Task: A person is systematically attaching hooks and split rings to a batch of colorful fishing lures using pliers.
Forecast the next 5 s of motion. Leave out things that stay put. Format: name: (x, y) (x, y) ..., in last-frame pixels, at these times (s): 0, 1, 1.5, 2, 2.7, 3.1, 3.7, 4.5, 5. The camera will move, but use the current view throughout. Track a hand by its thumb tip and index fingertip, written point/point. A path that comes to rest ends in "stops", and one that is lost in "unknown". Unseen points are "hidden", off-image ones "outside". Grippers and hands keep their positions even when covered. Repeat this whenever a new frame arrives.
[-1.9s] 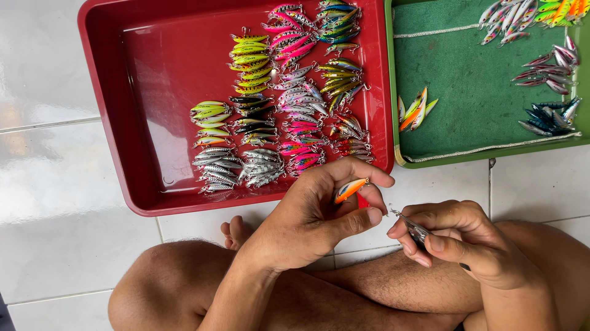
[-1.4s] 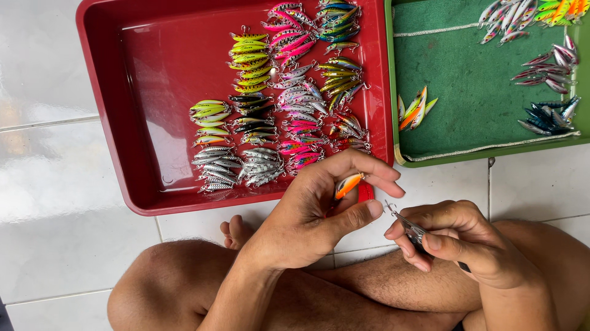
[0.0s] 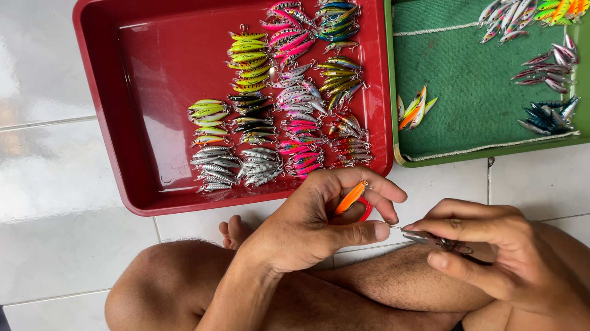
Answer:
metal pliers with black handles: (441, 243) (403, 241) (402, 241) (404, 239) (404, 236) (409, 235) (402, 225) (404, 214) (403, 212)
yellow and white lure with orange belly: (350, 198) (333, 185) (332, 185) (333, 183) (338, 184) (337, 183) (345, 184) (338, 179) (334, 174)
small metal hook with split ring: (394, 225) (380, 214) (381, 214) (380, 212) (386, 212) (391, 210) (390, 184) (385, 180) (379, 174)
left hand: (390, 234)/(402, 203) (379, 221)/(383, 179) (380, 219)/(383, 179) (380, 217)/(384, 178) (384, 221)/(391, 178) (388, 218)/(386, 177) (389, 184)/(385, 170) (384, 183)/(368, 153) (379, 181)/(360, 153)
right hand: (429, 256)/(402, 235) (412, 245)/(375, 248) (415, 242)/(374, 248) (415, 242)/(375, 248) (409, 248)/(375, 236) (406, 245)/(381, 230) (406, 228)/(381, 230) (395, 217)/(387, 208) (394, 216)/(380, 196)

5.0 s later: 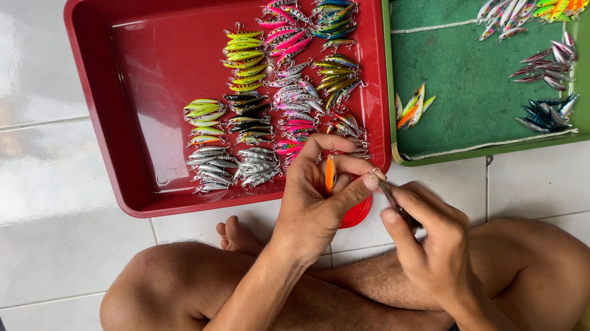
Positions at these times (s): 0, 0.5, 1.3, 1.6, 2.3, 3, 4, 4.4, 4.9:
metal pliers with black handles: (400, 211) (391, 220) (393, 224) (396, 220) (386, 208) (377, 207) (386, 221) (377, 213) (373, 197)
yellow and white lure with orange belly: (330, 174) (340, 177) (347, 181) (341, 175) (352, 162) (356, 162) (358, 166) stops
small metal hook with split ring: (376, 173) (386, 178) (392, 183) (386, 173) hidden hidden hidden hidden hidden
left hand: (375, 181)/(357, 152) (379, 186)/(360, 156) (384, 190)/(366, 157) (381, 182)/(358, 147) (358, 174)/(357, 166) (359, 178)/(365, 177) (358, 180)/(365, 177) (352, 179)/(365, 159) (355, 183)/(366, 164)
right hand: (391, 215)/(377, 194) (404, 223)/(362, 219) (408, 226)/(365, 223) (410, 211)/(372, 213) (384, 195)/(359, 197) (375, 202)/(361, 213) (385, 198)/(375, 229) (377, 196)/(373, 230) (376, 201)/(370, 203)

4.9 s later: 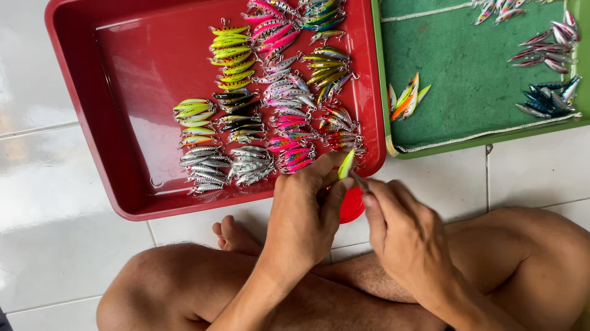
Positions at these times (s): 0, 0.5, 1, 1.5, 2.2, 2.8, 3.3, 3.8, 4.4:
metal pliers with black handles: (366, 191) (374, 218) (372, 192) (377, 191) (433, 111) (396, 158) (372, 207) (370, 218) (379, 221)
yellow and white lure with orange belly: (346, 165) (347, 165) (211, 113) (187, 103) (190, 99) stops
yellow and white lure with orange belly: (411, 99) (411, 99) (411, 99) (411, 99) (411, 99) (365, 140) (303, 121) (321, 140) (318, 156)
left hand: (344, 178)/(355, 157) (346, 177)/(360, 168) (217, 135)/(206, 129) (181, 126)/(184, 117) (179, 122)/(183, 108) (321, 145)/(322, 131) (284, 124)/(286, 121) (326, 144)/(326, 111) (319, 168)/(327, 159)
right hand: (369, 195)/(364, 197) (373, 192)/(356, 224) (374, 179)/(346, 181) (376, 171)/(350, 175) (411, 119)/(428, 102) (365, 154)/(380, 135) (362, 221)/(368, 200) (369, 230)/(364, 215) (371, 237)/(364, 220)

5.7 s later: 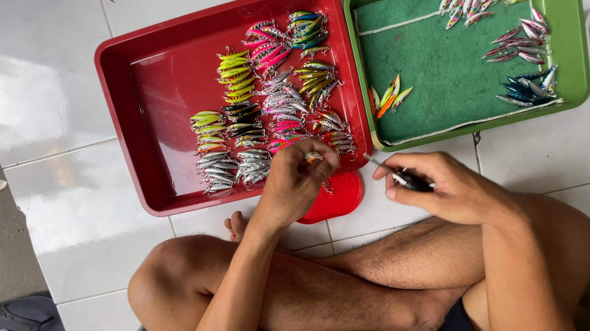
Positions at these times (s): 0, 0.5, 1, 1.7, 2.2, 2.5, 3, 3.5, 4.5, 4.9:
metal pliers with black handles: (406, 178) (396, 151) (372, 156) (399, 168) (412, 191) (406, 192) (378, 166) (386, 169) (348, 181) (347, 189)
yellow and white lure with orange belly: (313, 157) (295, 136) (290, 137) (310, 154) (314, 178) (311, 181) (303, 161) (310, 167) (297, 155) (298, 155)
small metal hook with split ring: hidden hidden hidden (347, 169) (352, 197) (343, 200) (340, 169) (343, 173) (322, 154) (329, 153)
left hand: (330, 160)/(336, 163) (298, 135)/(315, 134) (291, 139)/(305, 137) (312, 160)/(325, 160) (341, 187)/(347, 192) (338, 190)/(342, 197) (328, 157)/(336, 165) (336, 172)/(345, 171) (318, 153)/(319, 162) (322, 151)/(323, 164)
right hand: (386, 192)/(375, 179) (381, 168)/(396, 148) (374, 165)/(382, 151) (385, 185)/(384, 174) (400, 209)/(391, 197) (394, 215)/(381, 195) (349, 178)/(362, 160) (353, 180)/(371, 164) (350, 188)/(340, 185) (348, 185)/(336, 193)

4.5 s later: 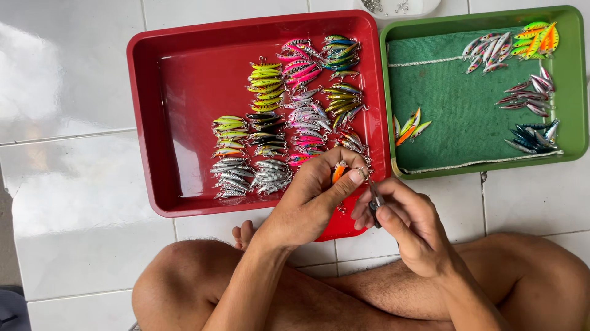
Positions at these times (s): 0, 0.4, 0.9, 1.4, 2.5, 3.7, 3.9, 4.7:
metal pliers with black handles: (376, 203) (377, 211) (374, 222) (371, 210) (367, 201) (366, 204) (366, 202) (387, 195)
left hand: (364, 173)/(360, 182) (367, 172)/(363, 184) (368, 175)/(367, 184) (368, 176)/(366, 187) (361, 169)/(357, 188) (359, 167)/(357, 183) (353, 169)/(348, 163) (366, 169)/(364, 164)
right hand: (380, 211)/(366, 206) (382, 207)/(362, 213) (382, 207)/(358, 221) (379, 208)/(348, 224) (374, 200)/(353, 219) (371, 198)/(353, 219) (370, 194)/(356, 214) (393, 179)/(364, 187)

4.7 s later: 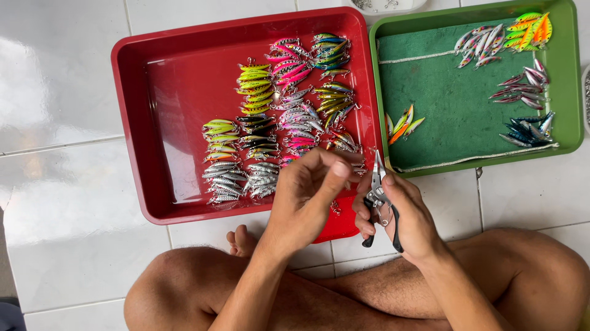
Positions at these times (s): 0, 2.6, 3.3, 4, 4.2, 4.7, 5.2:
metal pliers with black handles: (379, 196) (358, 192) (361, 217) (353, 193) (366, 214) (366, 212) (379, 214)
yellow and white lure with orange belly: hidden (336, 189) (334, 186) (332, 186) (339, 184) (342, 184) (311, 177)
left hand: (355, 171)/(353, 166) (341, 192)/(349, 181) (336, 193)/(344, 180) (335, 193)/(347, 179) (340, 192)/(349, 177) (344, 193)/(340, 184) (309, 180)/(323, 165)
right hand: (384, 180)/(356, 188) (359, 200)/(355, 201) (358, 196)/(351, 225) (352, 195)/(345, 208) (364, 194)/(348, 222) (365, 193)/(354, 225) (365, 223)/(369, 205)

